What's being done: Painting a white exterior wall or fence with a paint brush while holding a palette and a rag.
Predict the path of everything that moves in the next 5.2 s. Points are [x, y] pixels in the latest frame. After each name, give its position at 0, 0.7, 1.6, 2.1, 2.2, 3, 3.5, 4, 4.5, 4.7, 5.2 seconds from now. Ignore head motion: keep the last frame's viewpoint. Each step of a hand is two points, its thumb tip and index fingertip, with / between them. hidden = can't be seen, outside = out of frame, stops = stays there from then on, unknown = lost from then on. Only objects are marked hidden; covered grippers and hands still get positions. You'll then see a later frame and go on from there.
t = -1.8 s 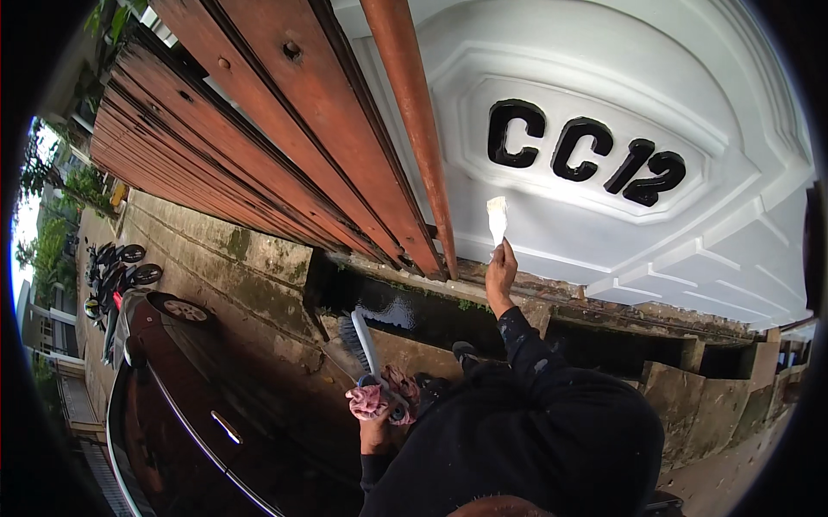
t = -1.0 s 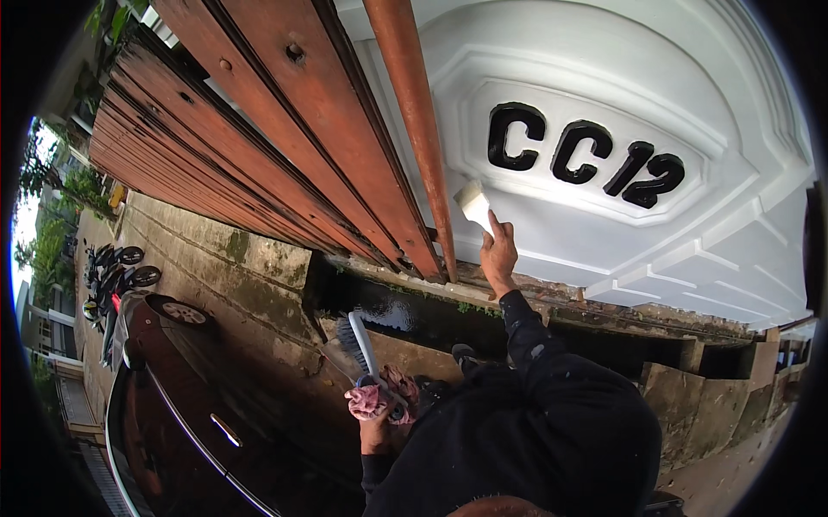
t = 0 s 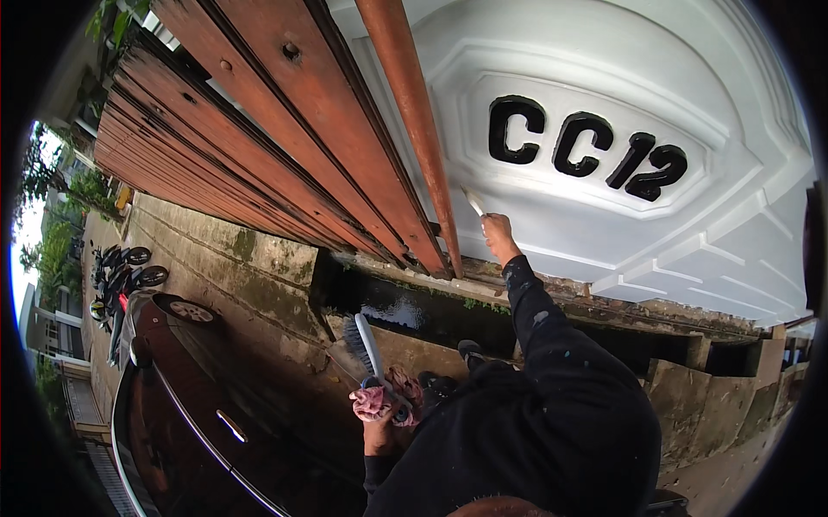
white paintbrush: [476, 207] [565, 213] [507, 205] [532, 205] [532, 202] [525, 219] [493, 197] [481, 225] [487, 215] [491, 190] [482, 240]
right hand: [481, 216]/[480, 224] [552, 226]/[547, 229] [497, 225]/[493, 233] [524, 229]/[543, 216] [523, 228]/[543, 214] [519, 248]/[538, 230] [488, 225]/[505, 206] [479, 250]/[495, 231] [484, 243]/[499, 223] [487, 220]/[504, 199] [483, 268]/[495, 246]

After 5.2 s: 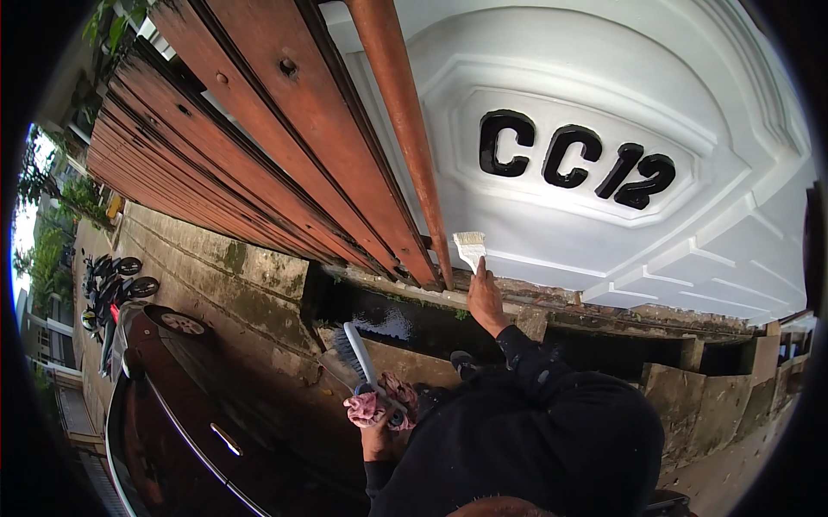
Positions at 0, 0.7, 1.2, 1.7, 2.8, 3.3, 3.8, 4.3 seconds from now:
white paintbrush: [472, 252] [490, 210] [496, 204] [466, 228] [491, 248] [478, 193] [491, 198] [539, 204]
bunch of scrub brush, scraper and pink rag: [370, 385] [371, 382] [370, 381] [372, 379] [376, 358] [351, 351] stops
left hand: [392, 410]/[379, 396] [391, 408]/[379, 394] [391, 407]/[377, 394] [393, 407]/[381, 392] [388, 387]/[384, 373] [363, 381]/[359, 367] unknown
right hand: [473, 279]/[486, 258] [502, 222]/[495, 217] [496, 232]/[504, 214] [461, 257]/[475, 230] [495, 272]/[504, 254] [485, 216]/[490, 197] [498, 219]/[502, 201] [544, 224]/[548, 208]

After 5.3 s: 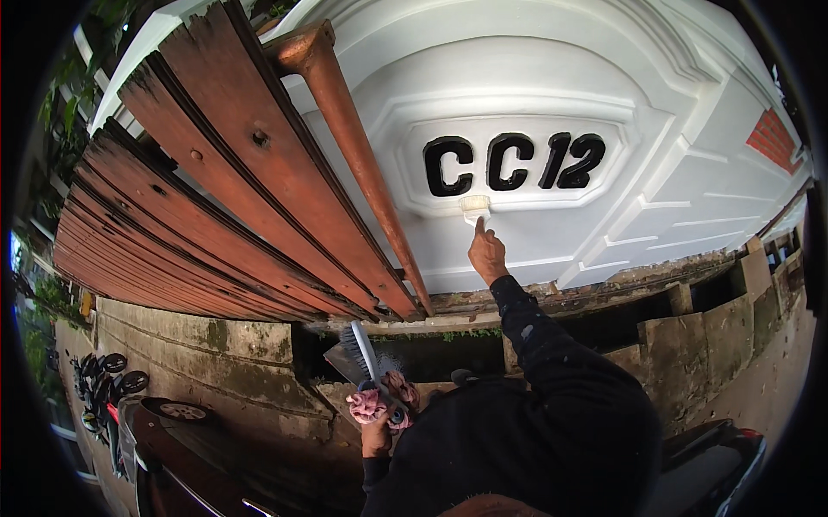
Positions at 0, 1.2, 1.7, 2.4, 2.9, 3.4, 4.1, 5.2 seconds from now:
white paintbrush: [476, 215] [481, 223] [484, 217] [492, 245] [523, 260] [570, 224] [553, 216] [524, 223]
bunch of scrub brush, scraper and pink rag: [371, 383] [364, 392] [364, 389] [364, 390] [375, 377] [380, 374] [407, 373] [376, 370]
left hand: [391, 409]/[380, 393] [381, 416]/[375, 404] [380, 413]/[373, 401] [380, 413]/[373, 401] [387, 404]/[379, 390] [396, 400]/[387, 386] [422, 398]/[413, 385] [390, 398]/[384, 383]
right hand: [476, 240]/[481, 216] [486, 245]/[488, 226] [490, 236]/[492, 222] [502, 256]/[508, 248] [538, 247]/[536, 254] [570, 225]/[572, 224] [561, 222]/[563, 220] [529, 237]/[527, 236]

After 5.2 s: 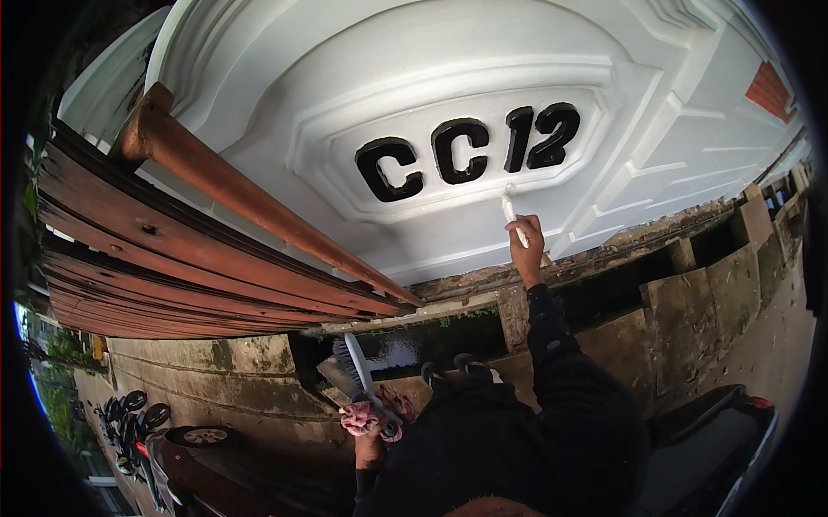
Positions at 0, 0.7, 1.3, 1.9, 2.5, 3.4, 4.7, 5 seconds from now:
white paintbrush: [510, 212] [455, 226] [443, 216] [462, 211] [456, 211] [463, 212] [443, 257] [460, 292]
bunch of scrub brush, scraper and pink rag: [366, 394] [370, 383] [353, 380] [343, 379] [344, 373] stops
left hand: [384, 422]/[377, 406] [384, 411]/[380, 399] [368, 406]/[363, 394] [355, 403]/[349, 391] [355, 399]/[350, 384] [349, 399]/[345, 387] [359, 397]/[350, 378] [354, 395]/[346, 378]
right hand: [517, 227]/[514, 227] [462, 249]/[458, 248] [451, 245]/[449, 244] [475, 226]/[483, 222] [466, 223]/[473, 221] [462, 226]/[457, 223] [475, 251]/[467, 252] [474, 278]/[468, 279]

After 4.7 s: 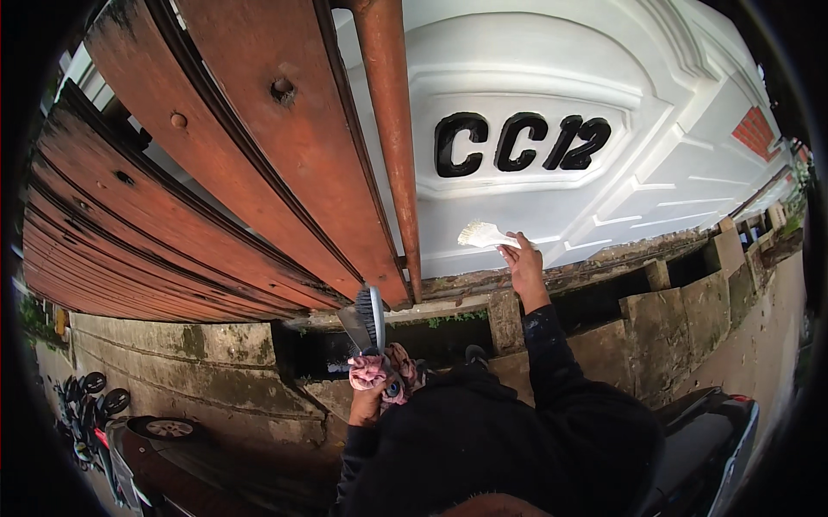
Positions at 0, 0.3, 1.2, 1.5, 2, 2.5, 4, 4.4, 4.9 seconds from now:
white paintbrush: [486, 237] [493, 275] [494, 225] [486, 207] [480, 202] stops
bunch of scrub brush, scraper and pink rag: [374, 352] [369, 352] [368, 354] [363, 369] [356, 379] [362, 372] [366, 350] [365, 342] [359, 342]
left hand: [392, 381]/[380, 360] [385, 380]/[373, 361] [379, 384]/[370, 364] [376, 398]/[365, 379] [369, 404]/[362, 388] [378, 399]/[375, 381] [376, 378]/[369, 360] [377, 372]/[369, 355] [372, 371]/[365, 356]
right hand: [520, 233]/[509, 235] [509, 262]/[501, 263] [501, 252]/[505, 235] [488, 231]/[497, 215] [482, 224]/[493, 211] [479, 223]/[490, 209] [487, 224]/[495, 204] [488, 222]/[495, 202] [489, 218]/[493, 209]

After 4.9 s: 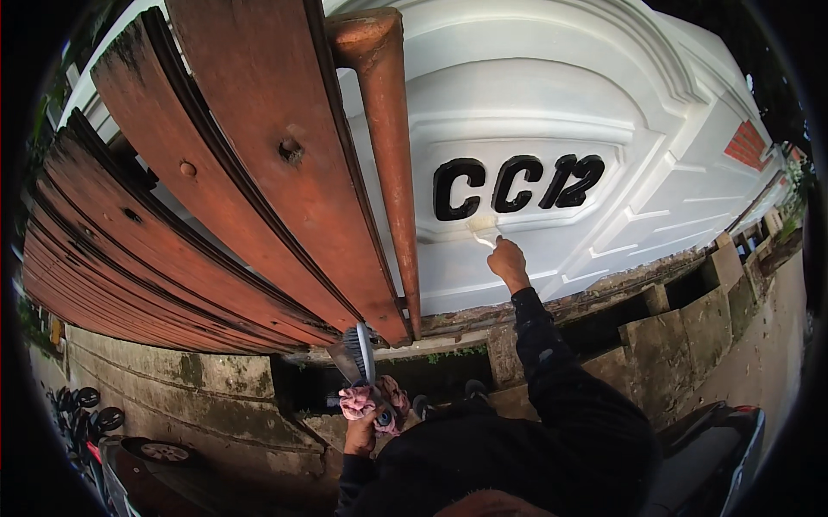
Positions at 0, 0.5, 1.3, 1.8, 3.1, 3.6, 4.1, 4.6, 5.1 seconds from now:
white paintbrush: [488, 234] [483, 235] [493, 260] [484, 246] [493, 240] [481, 250] [480, 286] [485, 272] [482, 261]
bunch of scrub brush, scraper and pink rag: [366, 383] [365, 387] [369, 387] [364, 395] stops
left hand: [380, 412]/[372, 397] [378, 414]/[370, 400] [384, 414]/[375, 396] [378, 420]/[369, 405] [378, 423]/[371, 410] stops
right hand: [495, 256]/[499, 247] [492, 254]/[495, 252] [503, 278]/[505, 273] [493, 261]/[496, 257] [495, 254]/[498, 255] [486, 268]/[492, 259] [484, 307]/[489, 296] [488, 296]/[497, 282] [488, 282]/[493, 268]

